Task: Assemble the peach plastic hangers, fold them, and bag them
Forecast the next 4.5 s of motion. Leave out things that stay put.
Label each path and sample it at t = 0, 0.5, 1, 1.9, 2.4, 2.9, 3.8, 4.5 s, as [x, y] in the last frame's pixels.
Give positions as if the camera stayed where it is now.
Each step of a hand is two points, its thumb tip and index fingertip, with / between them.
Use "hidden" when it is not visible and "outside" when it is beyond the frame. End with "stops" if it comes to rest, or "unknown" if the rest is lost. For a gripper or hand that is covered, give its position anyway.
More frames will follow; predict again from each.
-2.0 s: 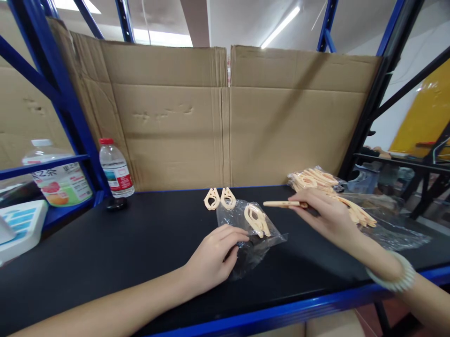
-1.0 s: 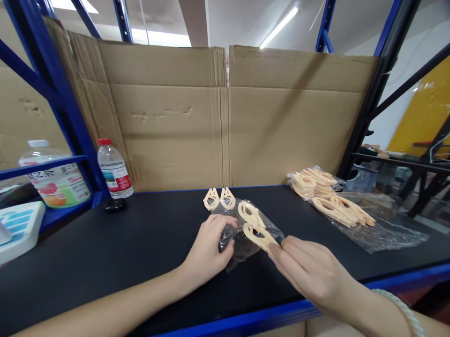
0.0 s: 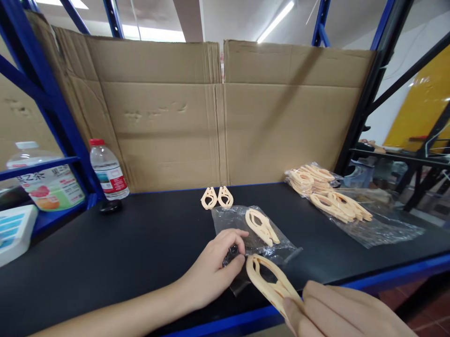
clear plastic bag: [255, 243] [251, 240] [248, 234] [248, 235] [246, 234] [248, 241] [246, 239] [242, 237]
folded peach plastic hanger: [255, 256] [263, 264] [242, 237] [230, 228] [226, 225] [225, 221] stops
folded peach plastic hanger: [225, 198] [225, 198] [225, 198] [225, 198] [225, 198] [225, 198] [259, 196] [253, 233]
left hand: [240, 257]/[244, 258] [237, 247]/[238, 251] [239, 245]/[239, 253] [233, 250]/[237, 255] [231, 251]/[237, 255] [228, 253]/[236, 251] [229, 248]/[250, 242] [224, 246]/[250, 232]

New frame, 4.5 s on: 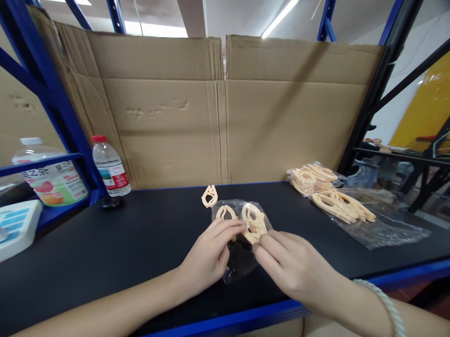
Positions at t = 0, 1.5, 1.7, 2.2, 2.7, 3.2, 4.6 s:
clear plastic bag: [242, 236] [244, 239] [248, 239] [247, 239] [247, 234] [251, 235] [247, 226]
folded peach plastic hanger: [226, 216] [226, 216] [226, 216] [226, 216] [229, 217] [233, 225] [232, 225]
folded peach plastic hanger: [253, 232] [255, 220] [255, 220] [255, 220] [257, 216] [260, 221] [253, 212]
folded peach plastic hanger: [210, 197] [218, 196] [228, 193] [272, 239] [230, 217] [231, 220] [230, 221]
folded peach plastic hanger: [253, 217] [253, 217] [253, 217] [253, 217] [255, 219] [260, 226] [255, 220]
left hand: [224, 244]/[250, 231] [226, 246]/[241, 252] [227, 245]/[243, 251] [227, 239]/[242, 243] [230, 237]/[243, 239] [213, 243]/[229, 235] [229, 265]/[239, 262]
right hand: [264, 253]/[259, 260] [230, 199]/[223, 197] [238, 192]/[233, 193] [295, 242]/[288, 239] [252, 254]/[238, 243] [294, 251]/[282, 230] [276, 221]/[274, 221]

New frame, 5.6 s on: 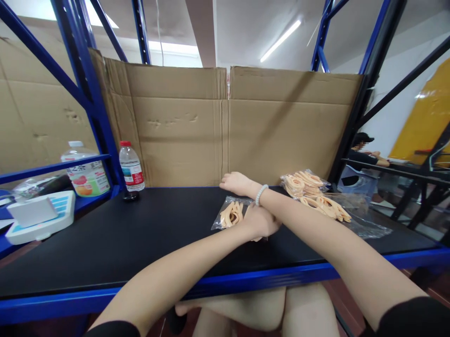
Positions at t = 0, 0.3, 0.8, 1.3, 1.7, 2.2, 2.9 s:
clear plastic bag: [243, 219] [244, 220] [253, 212] [272, 194] [271, 188] stops
right hand: [229, 186]/[226, 189] [245, 197]/[247, 189] [261, 228]/[260, 206] [288, 203]/[280, 191] [286, 198]/[279, 185] [237, 212]/[234, 217] [239, 217]/[236, 219]

